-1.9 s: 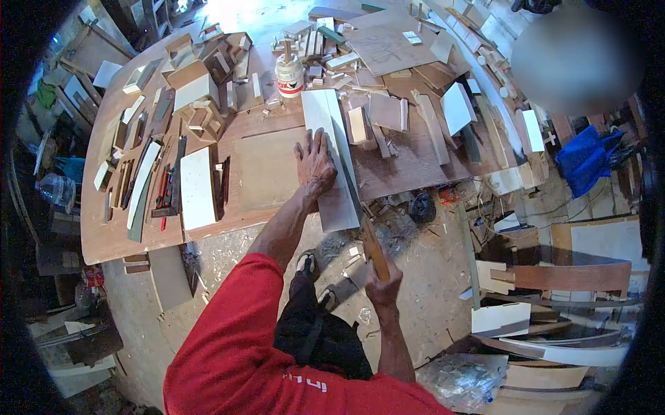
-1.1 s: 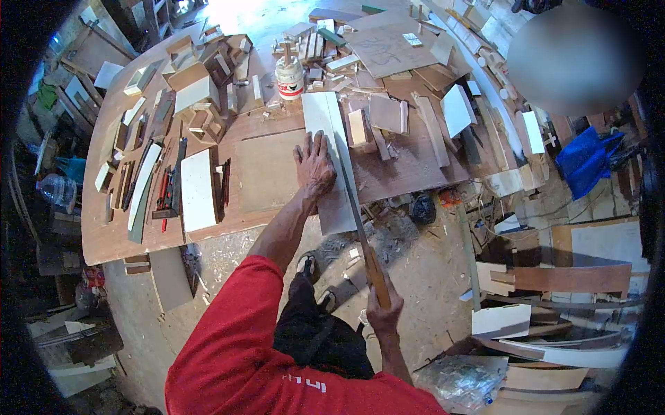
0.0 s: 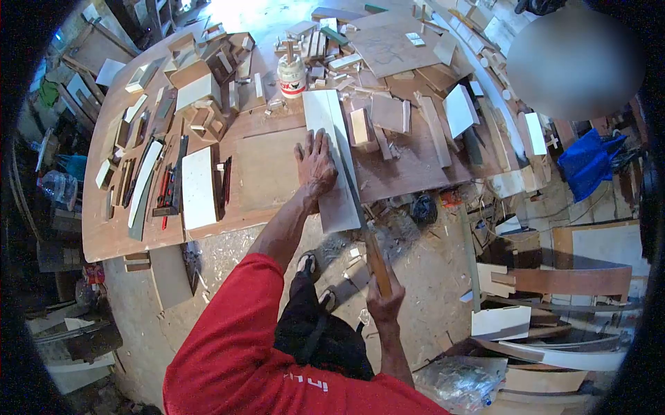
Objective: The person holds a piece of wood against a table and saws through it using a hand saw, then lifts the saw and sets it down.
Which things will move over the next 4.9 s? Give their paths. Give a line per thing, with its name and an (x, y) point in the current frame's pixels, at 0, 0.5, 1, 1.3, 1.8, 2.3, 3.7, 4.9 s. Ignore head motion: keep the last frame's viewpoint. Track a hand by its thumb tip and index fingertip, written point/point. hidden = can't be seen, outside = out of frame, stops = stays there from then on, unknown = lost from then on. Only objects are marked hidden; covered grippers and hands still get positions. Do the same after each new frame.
hand saw with wooden handle: (366, 228) (360, 211) (364, 240) (362, 234) (364, 233) (371, 248) (366, 219) (363, 230)
right hand: (378, 273)/(385, 260) (368, 258)/(373, 243) (376, 296)/(380, 278) (374, 285)/(380, 268) (377, 284)/(383, 265) (381, 301)/(389, 281) (373, 270)/(378, 254) (373, 277)/(378, 263)

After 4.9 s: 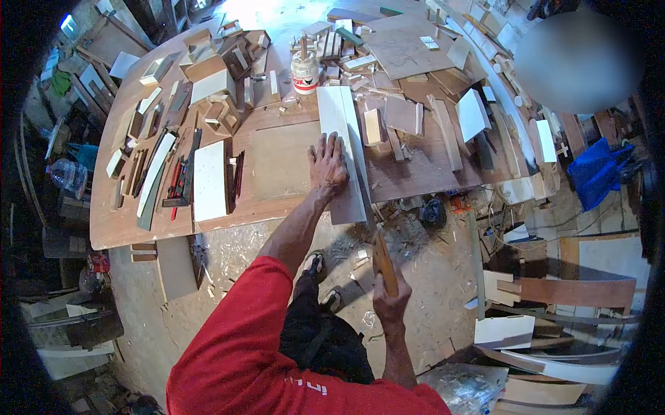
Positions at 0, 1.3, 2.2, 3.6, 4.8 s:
right hand: (381, 275)/(387, 261) (382, 276)/(392, 253) (381, 290)/(387, 271) (380, 267)/(388, 250) (383, 286)/(390, 267)

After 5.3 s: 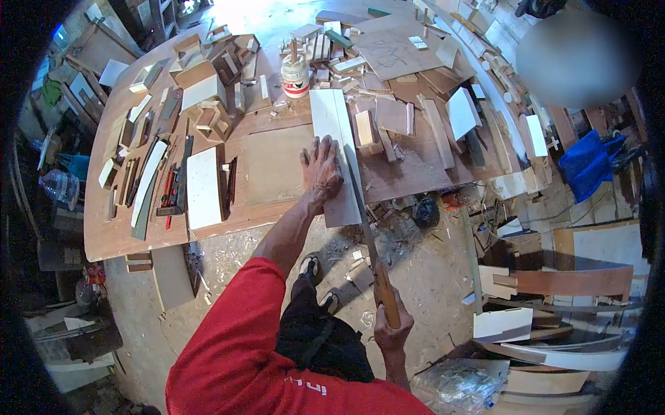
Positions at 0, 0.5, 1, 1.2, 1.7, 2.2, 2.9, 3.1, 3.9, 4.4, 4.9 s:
hand saw with wooden handle: (374, 254) (369, 244) (365, 237) (369, 258) (366, 238) (360, 222) (361, 222) (367, 238) (364, 232) (362, 237) (360, 225)
long white wooden board: (337, 157) (337, 157) (337, 159) (338, 158) (338, 158) (335, 146) stops
left hand: (335, 169)/(334, 141) (335, 169)/(335, 142) (335, 169)/(335, 142) (336, 170)/(337, 142) (335, 167)/(336, 143) (329, 150)/(326, 126) (330, 160)/(330, 138) stops
right hand: (380, 294)/(388, 275) (380, 297)/(387, 278) (374, 291)/(383, 272) (375, 308)/(385, 289) (372, 290)/(382, 271) (369, 273)/(379, 252) (371, 272)/(378, 253) (375, 290)/(383, 271) (371, 284)/(377, 267) (369, 284)/(376, 266) (368, 274)/(377, 257)

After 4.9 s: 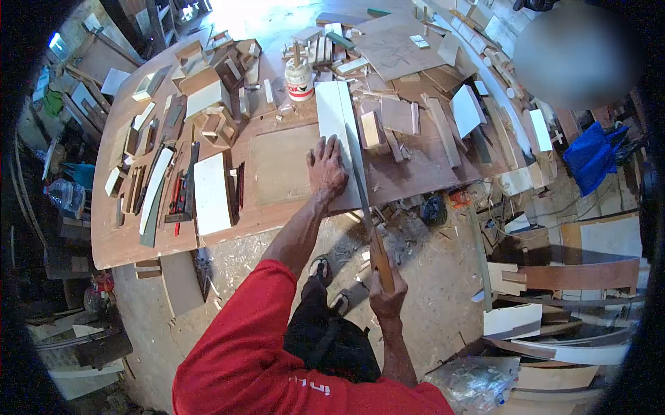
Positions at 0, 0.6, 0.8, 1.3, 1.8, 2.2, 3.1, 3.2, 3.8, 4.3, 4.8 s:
hand saw with wooden handle: (370, 226) (369, 223) (370, 229) (375, 219) (374, 220) (371, 222) (371, 225) (372, 226) (375, 225) (377, 239) (378, 239)
left hand: (338, 165)/(336, 138) (338, 163)/(336, 137) (339, 165)/(337, 139) (338, 156)/(327, 138) (338, 166)/(334, 142) (336, 165)/(324, 143) (342, 168)/(330, 148) (341, 169)/(330, 149) (338, 150)/(311, 122) (335, 159)/(314, 131) (330, 165)/(329, 141)
right hand: (379, 275)/(388, 257) (378, 271)/(384, 255) (379, 278)/(391, 256) (385, 266)/(393, 247) (385, 268)/(392, 246) (382, 270)/(388, 256) (385, 272)/(390, 255) (385, 273)/(390, 256) (387, 275)/(395, 257) (386, 288)/(395, 267) (388, 289)/(397, 267)

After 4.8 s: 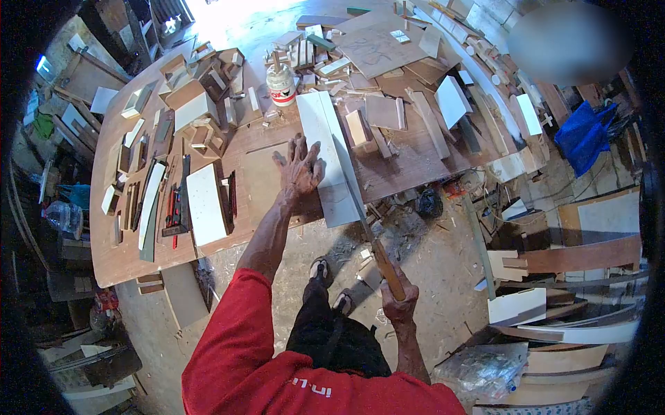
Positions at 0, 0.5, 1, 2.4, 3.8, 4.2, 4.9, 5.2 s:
hand saw with wooden handle: (371, 237) (369, 237) (371, 240) (370, 231) (376, 232) (374, 222) (375, 226) (377, 230)
left hand: (319, 167)/(315, 143) (327, 171)/(316, 151) (329, 177)/(323, 153) (332, 170)/(317, 153) (332, 169)/(323, 150) (332, 176)/(324, 150) stops
right hand: (385, 285)/(392, 263) (382, 284)/(389, 265) (382, 288)/(391, 266) (384, 279)/(392, 259) (392, 280)/(400, 258) (392, 273)/(400, 251) (391, 275)/(395, 256) (395, 278)/(400, 259)

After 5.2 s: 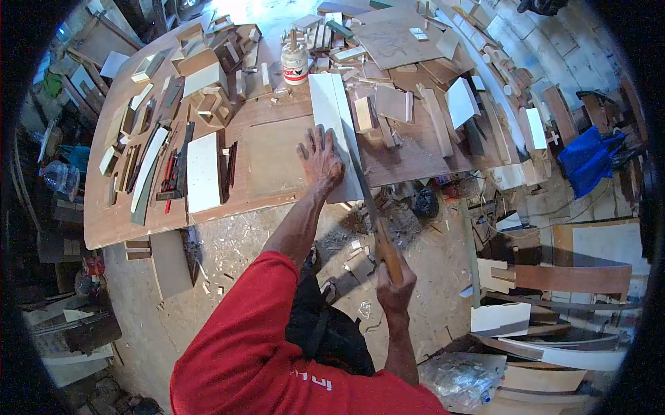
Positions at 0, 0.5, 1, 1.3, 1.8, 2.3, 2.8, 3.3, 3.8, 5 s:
hand saw with wooden handle: (373, 214) (374, 230) (369, 213) (370, 212) (374, 228) (373, 234) (370, 212) (376, 222) (370, 222) (371, 228)
right hand: (386, 264)/(392, 246) (385, 279)/(391, 262) (380, 266)/(386, 247) (380, 267)/(384, 250) (385, 279)/(389, 262) (383, 276)/(390, 258) (381, 264)/(384, 248) (389, 274)/(394, 254) (382, 276)/(385, 259) (383, 284)/(389, 265)

